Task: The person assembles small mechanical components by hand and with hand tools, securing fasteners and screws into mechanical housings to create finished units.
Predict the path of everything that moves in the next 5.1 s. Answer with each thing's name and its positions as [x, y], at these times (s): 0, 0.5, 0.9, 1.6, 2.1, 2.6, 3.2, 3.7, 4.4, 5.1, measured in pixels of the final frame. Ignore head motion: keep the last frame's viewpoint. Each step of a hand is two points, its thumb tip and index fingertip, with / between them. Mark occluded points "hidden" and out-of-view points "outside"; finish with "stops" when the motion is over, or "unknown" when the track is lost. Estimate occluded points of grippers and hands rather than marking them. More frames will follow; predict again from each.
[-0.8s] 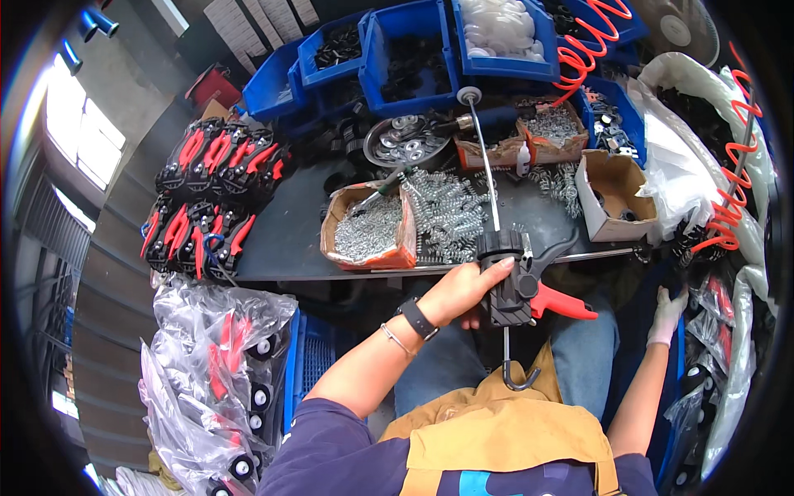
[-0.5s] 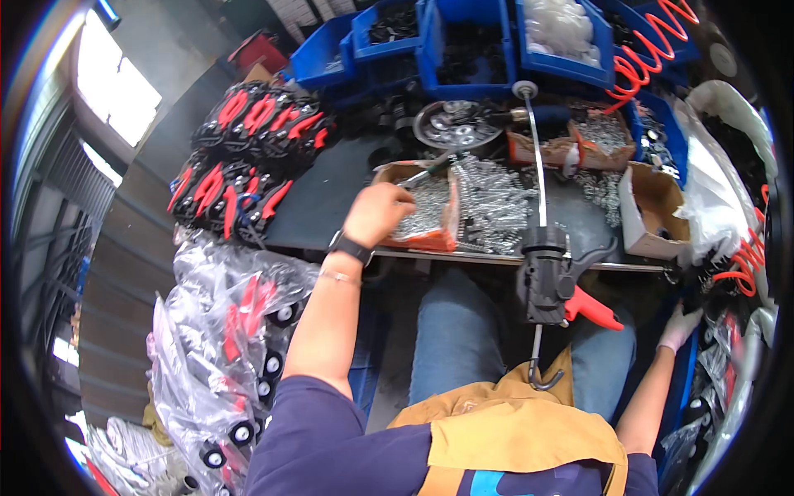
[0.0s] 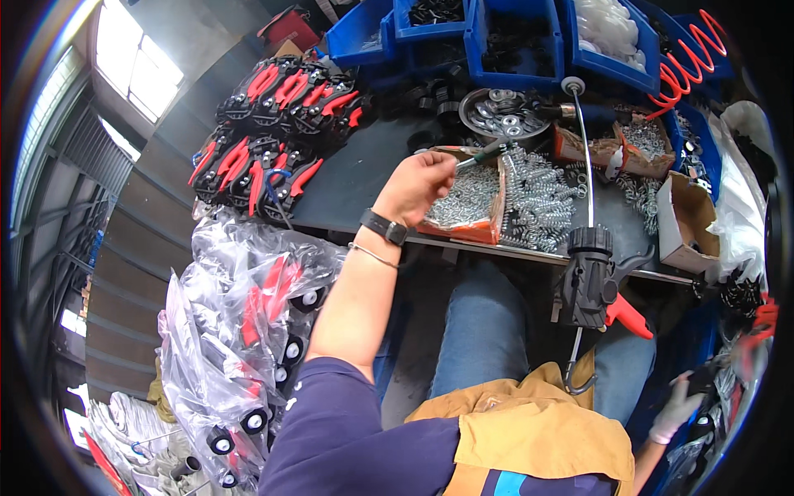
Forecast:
black pneumatic screwdriver: [702, 377] [694, 373] [669, 362] [682, 263] [667, 257] [684, 346] [677, 381] [719, 281] [703, 279] [692, 379]
small metal screw: hidden hidden hidden hidden hidden [570, 322] [574, 349] hidden hidden hidden
left hand: [454, 167]/[455, 170] [466, 175]/[469, 177] [548, 327]/[559, 340] [548, 290]/[546, 299] [591, 308]/[583, 307] [547, 307]/[560, 310] [561, 333]/[572, 348] [489, 283]/[500, 277] [556, 297]/[564, 298] [549, 308]/[571, 334]

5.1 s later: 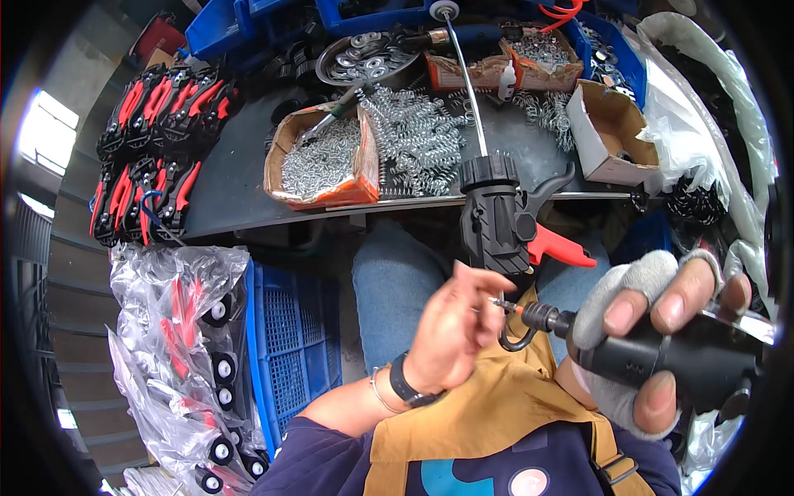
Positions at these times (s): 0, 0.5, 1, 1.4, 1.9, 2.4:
black caulking gun body with red handle and steel rod: [496, 218] [500, 220] [498, 221] [498, 221] [466, 207] [678, 255]
black pneumatic screwdriver: [664, 355] [633, 278] [680, 270] [682, 238] hidden hidden
left hand: [449, 262]/[488, 286] [496, 223]/[472, 263] [368, 146]/[348, 163] [459, 246]/[430, 189] [432, 189]/[427, 170] [652, 209]/[672, 180]
right hand: [639, 415]/[735, 260] [593, 304]/[653, 178] [670, 258]/[695, 217] [667, 238]/[689, 248] [644, 389]/[629, 380] [438, 470]/[433, 469]

